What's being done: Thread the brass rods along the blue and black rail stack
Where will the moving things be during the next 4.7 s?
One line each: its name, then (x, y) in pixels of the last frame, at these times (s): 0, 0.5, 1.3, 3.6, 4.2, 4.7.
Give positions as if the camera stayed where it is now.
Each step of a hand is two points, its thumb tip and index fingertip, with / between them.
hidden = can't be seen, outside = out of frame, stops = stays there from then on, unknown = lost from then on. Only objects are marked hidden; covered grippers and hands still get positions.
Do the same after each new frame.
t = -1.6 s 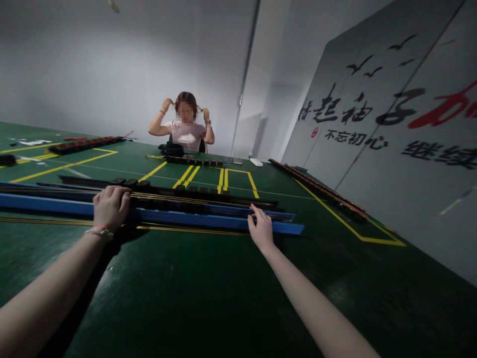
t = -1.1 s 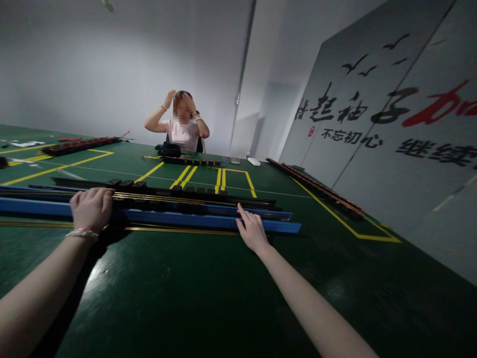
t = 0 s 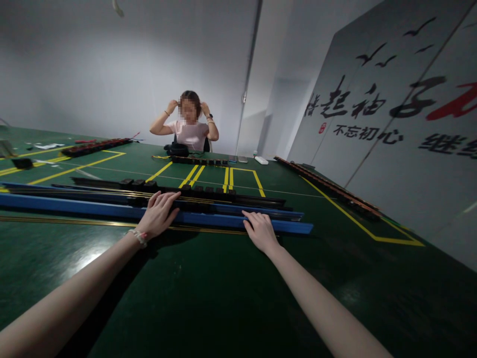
black rail with clip blocks: (179, 193) (179, 193) (179, 193) (180, 211) (181, 213) (182, 207)
right hand: (244, 219)/(241, 212) (245, 219)/(241, 212) (245, 220)/(241, 214) (246, 213)/(251, 205) (238, 216)/(242, 210) (233, 211)/(239, 204)

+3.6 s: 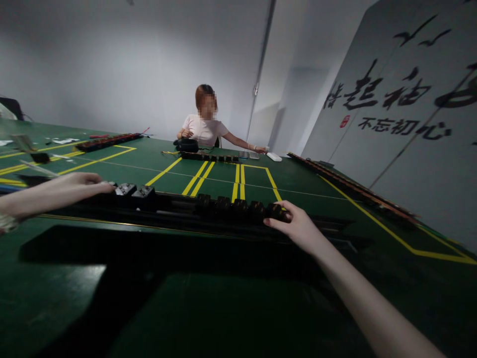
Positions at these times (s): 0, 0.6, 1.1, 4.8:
black rail with clip blocks: (190, 213) (191, 215) (192, 208) (179, 215)
right hand: (264, 219)/(269, 209) (253, 219)/(257, 212) (247, 213)/(254, 206) (246, 243)/(241, 220)

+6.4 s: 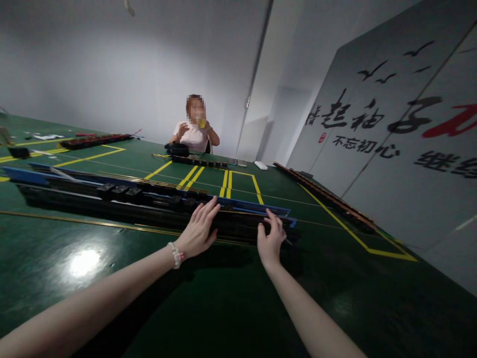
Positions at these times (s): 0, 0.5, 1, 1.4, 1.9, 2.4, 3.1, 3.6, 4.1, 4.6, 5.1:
left hand: (215, 228)/(221, 204) (226, 225)/(234, 206) (225, 228)/(237, 209) (224, 228)/(236, 209) (222, 230)/(235, 212) (222, 230)/(236, 211) (216, 224)/(227, 207) (211, 223)/(222, 207) (204, 222)/(216, 205) (200, 220)/(211, 204) (199, 219)/(209, 205)
right hand: (263, 224)/(266, 211) (275, 221)/(275, 215) (280, 223)/(278, 217) (281, 223)/(278, 219) (283, 223)/(280, 220) (283, 223)/(280, 220) (272, 222)/(269, 220) (272, 222)/(267, 217) (259, 225)/(255, 213) (277, 221)/(274, 218) (277, 220)/(273, 218)

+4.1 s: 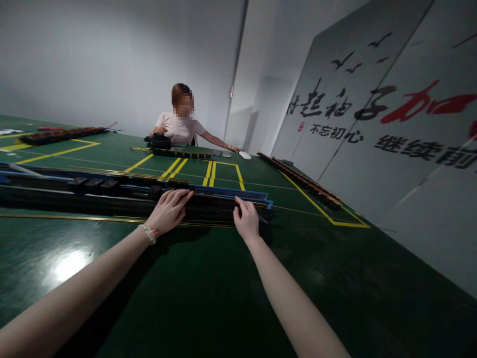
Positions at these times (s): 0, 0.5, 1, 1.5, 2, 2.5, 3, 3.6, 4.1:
left hand: (185, 209)/(195, 192) (181, 207)/(190, 191) (179, 206)/(188, 192) (177, 204)/(187, 192) (156, 187)/(157, 186) (149, 189)/(152, 189) (117, 199)/(125, 186) (115, 200)/(121, 188) (116, 200)/(120, 187)
right hand: (237, 207)/(233, 197) (253, 202)/(251, 200) (253, 201)/(250, 201) (232, 206)/(232, 197) (242, 202)/(241, 197) (239, 204)/(238, 199) (222, 210)/(221, 194) (220, 208)/(219, 195) (231, 203)/(231, 195)

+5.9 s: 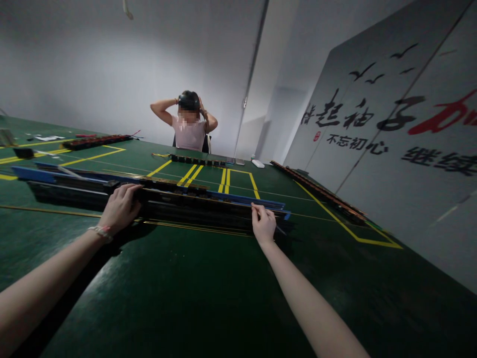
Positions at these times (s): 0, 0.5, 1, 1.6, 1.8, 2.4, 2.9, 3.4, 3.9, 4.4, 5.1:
left hand: (139, 201)/(141, 187) (137, 200)/(141, 186) (129, 198)/(133, 186) (126, 197)/(130, 184) (126, 196)/(129, 184) (126, 196)/(128, 182) (127, 197)/(129, 183) (127, 196)/(129, 184) (124, 197)/(131, 184) (114, 192)/(110, 179) (113, 192)/(113, 181)
right hand: (254, 209)/(251, 207) (247, 213)/(244, 204) (257, 210)/(252, 208) (258, 208)/(254, 207) (257, 210)/(252, 206) (256, 211)/(251, 204) (255, 210)/(251, 204) (254, 212)/(249, 204) (244, 215)/(240, 201) (249, 211)/(247, 203) (248, 212)/(245, 203)

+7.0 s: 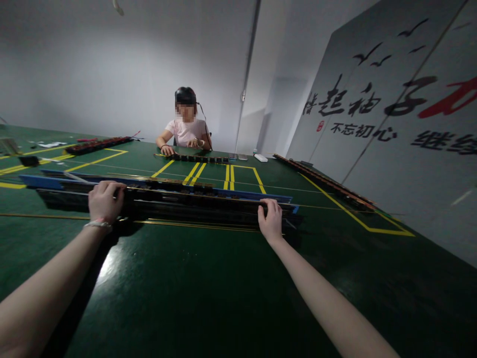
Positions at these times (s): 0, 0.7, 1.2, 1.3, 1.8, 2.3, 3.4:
left hand: (123, 188)/(122, 186) (122, 188)/(124, 186) (118, 189)/(120, 184) (118, 189)/(120, 185) (127, 191)/(128, 186) (165, 208)/(175, 193) (167, 206)/(177, 193)
right hand: (260, 206)/(258, 201) (257, 208)/(254, 200) (248, 214)/(244, 200) (247, 214)/(242, 201) (261, 207)/(257, 202) (246, 216)/(243, 198) (245, 217)/(241, 199)

